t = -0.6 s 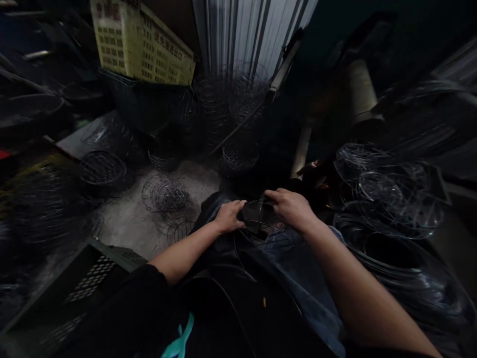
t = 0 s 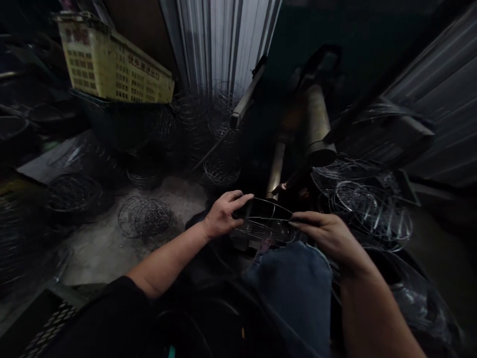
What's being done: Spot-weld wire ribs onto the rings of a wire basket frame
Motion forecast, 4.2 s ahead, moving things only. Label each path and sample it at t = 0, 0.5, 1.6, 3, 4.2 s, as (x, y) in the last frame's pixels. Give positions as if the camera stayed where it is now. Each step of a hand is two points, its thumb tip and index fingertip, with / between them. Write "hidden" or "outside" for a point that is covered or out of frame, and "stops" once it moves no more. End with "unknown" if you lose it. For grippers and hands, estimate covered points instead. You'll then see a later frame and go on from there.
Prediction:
wire basket frame: (267, 221) (273, 209) (279, 198) (276, 208) (278, 203)
left hand: (241, 217)/(252, 196) (247, 209)/(258, 202) (256, 196)/(260, 188) (273, 216)/(263, 194) (280, 211)/(268, 190)
right hand: (291, 222)/(289, 219) (300, 208)/(302, 209) (303, 193)/(305, 195) (290, 235)/(289, 233) (290, 217)/(287, 215)

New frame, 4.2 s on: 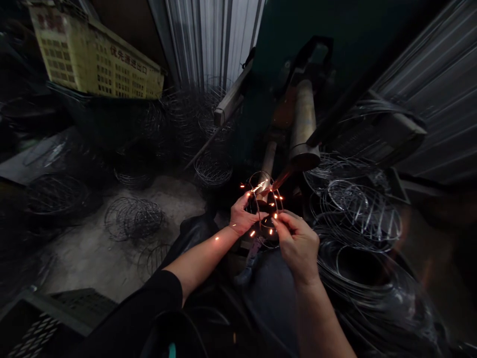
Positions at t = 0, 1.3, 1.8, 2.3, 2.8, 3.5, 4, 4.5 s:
left hand: (269, 215)/(256, 193) (266, 208)/(258, 198) (259, 201)/(253, 202) (258, 199)/(252, 202) (252, 199)/(251, 206) (257, 227)/(259, 204) (260, 218)/(253, 195) (261, 221)/(254, 197)
right hand: (276, 223)/(274, 220) (280, 236)/(281, 233) (279, 213)/(275, 214) (279, 213)/(280, 210) (283, 215)/(278, 216) (280, 244)/(280, 241) (281, 212)/(275, 212) (285, 240)/(285, 237)

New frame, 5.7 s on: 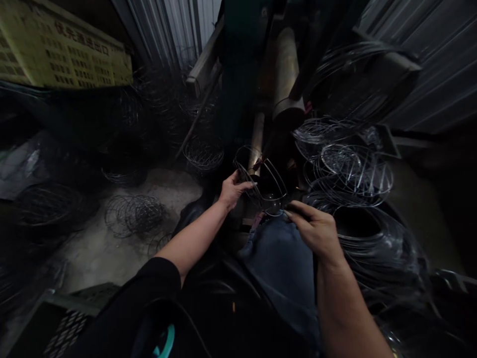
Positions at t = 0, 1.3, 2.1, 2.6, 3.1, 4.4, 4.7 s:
wire basket frame: (261, 181) (258, 183) (259, 181) (256, 181) (256, 178) (265, 188) (351, 179)
left hand: (256, 185)/(250, 172) (252, 186)/(248, 179) (249, 179)/(251, 181) (242, 175)/(246, 181) (240, 175)/(250, 185) (276, 238)/(266, 223) (259, 307)/(276, 262)
right hand: (288, 212)/(287, 205) (284, 206)/(280, 203) (271, 175)/(268, 178) (272, 185)/(277, 179) (267, 168)/(270, 165) (270, 228)/(273, 211) (369, 215)/(392, 211)

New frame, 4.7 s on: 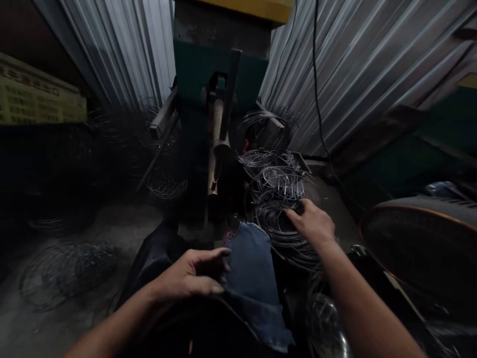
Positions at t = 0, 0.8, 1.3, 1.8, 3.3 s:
left hand: (220, 289)/(231, 254) (182, 254)/(183, 246) (186, 261)/(184, 249) (183, 257)/(180, 247) (178, 249)/(183, 240)
right hand: (287, 208)/(298, 204) (307, 198)/(317, 193) (305, 255)/(309, 245) (279, 209)/(285, 207) (279, 177)/(287, 178)

